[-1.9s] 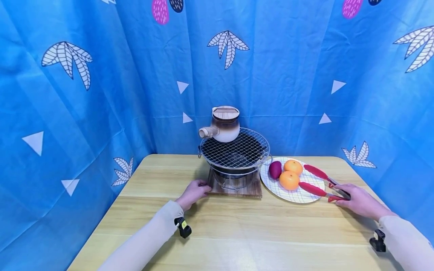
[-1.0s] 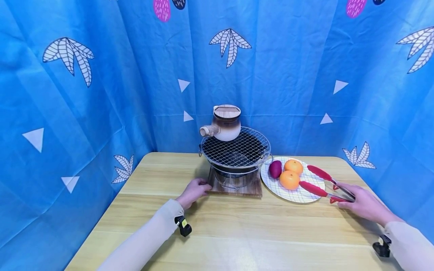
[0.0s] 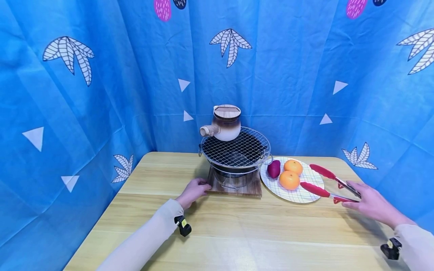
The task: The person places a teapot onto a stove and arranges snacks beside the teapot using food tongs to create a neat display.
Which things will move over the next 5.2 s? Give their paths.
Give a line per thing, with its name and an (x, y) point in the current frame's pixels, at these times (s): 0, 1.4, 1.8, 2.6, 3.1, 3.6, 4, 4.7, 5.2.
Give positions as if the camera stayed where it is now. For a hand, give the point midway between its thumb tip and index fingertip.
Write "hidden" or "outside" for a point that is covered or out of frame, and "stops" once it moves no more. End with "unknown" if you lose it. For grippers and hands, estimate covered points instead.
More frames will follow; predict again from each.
red-tipped metal tongs: (331, 187) (329, 185) (328, 186) (323, 186) (320, 187) (316, 186) stops
right hand: (343, 194) (339, 191) (338, 192) (332, 192) (328, 192) (325, 191) stops

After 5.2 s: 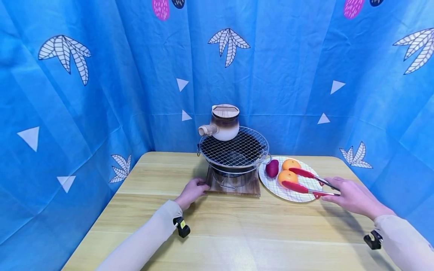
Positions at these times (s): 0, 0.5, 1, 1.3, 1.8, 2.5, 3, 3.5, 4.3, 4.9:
red-tipped metal tongs: (313, 184) (313, 185) (315, 183) (317, 181) (318, 177) (319, 168) (317, 160) (314, 155) (308, 146) (301, 139)
orange mandarin: (288, 179) (288, 179) (289, 177) (289, 175) (290, 171) (289, 164) (289, 157) (285, 152) (280, 143) (273, 137)
right hand: (321, 189) (322, 189) (325, 187) (326, 185) (327, 182) (328, 173) (327, 165) (324, 160) (317, 151) (311, 143)

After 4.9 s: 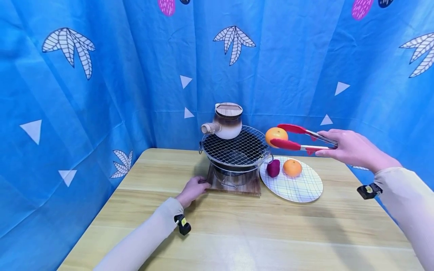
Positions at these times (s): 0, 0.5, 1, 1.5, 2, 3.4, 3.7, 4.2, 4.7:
red-tipped metal tongs: (304, 140) (296, 137) (290, 135) (283, 134) (279, 133) (274, 132) (274, 132) (279, 134) (280, 136)
orange mandarin: (277, 137) (269, 135) (263, 133) (258, 132) (254, 131) stops
right hand: (314, 145) (305, 142) (297, 139) (291, 137) (286, 136) (282, 137) (282, 137) (288, 138) (289, 140)

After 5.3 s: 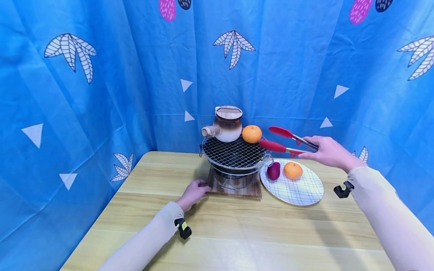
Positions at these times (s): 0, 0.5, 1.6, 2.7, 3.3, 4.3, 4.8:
red-tipped metal tongs: (290, 143) (302, 148) (312, 160) (313, 169) (314, 173) stops
right hand: (299, 148) (311, 154) (321, 165) (321, 174) (323, 178) (321, 180) (320, 181)

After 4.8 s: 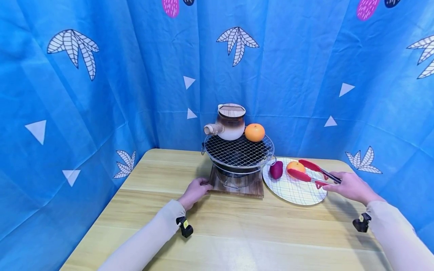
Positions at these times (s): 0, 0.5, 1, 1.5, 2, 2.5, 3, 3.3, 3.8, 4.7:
red-tipped metal tongs: (315, 175) (316, 176) (316, 176) (317, 175) (319, 173) (320, 170) (321, 167) (321, 165) (320, 162) (318, 154)
orange mandarin: (296, 169) (296, 170) (296, 170) (296, 169) (298, 166) (298, 164) (298, 161) (297, 159) (296, 155) (292, 147)
right hand: (324, 181) (324, 181) (325, 181) (326, 181) (328, 178) (329, 176) (330, 173) (330, 171) (331, 167) (329, 160)

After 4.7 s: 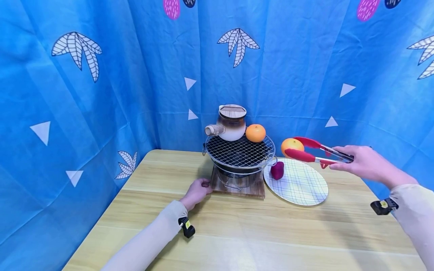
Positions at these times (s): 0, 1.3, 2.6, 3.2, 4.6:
red-tipped metal tongs: (319, 154) (311, 144) (293, 145) (287, 146) (289, 147)
orange mandarin: (292, 148) (283, 140) (266, 142) (262, 145) (259, 145)
right hand: (330, 160) (322, 148) (302, 148) (297, 149) (299, 151)

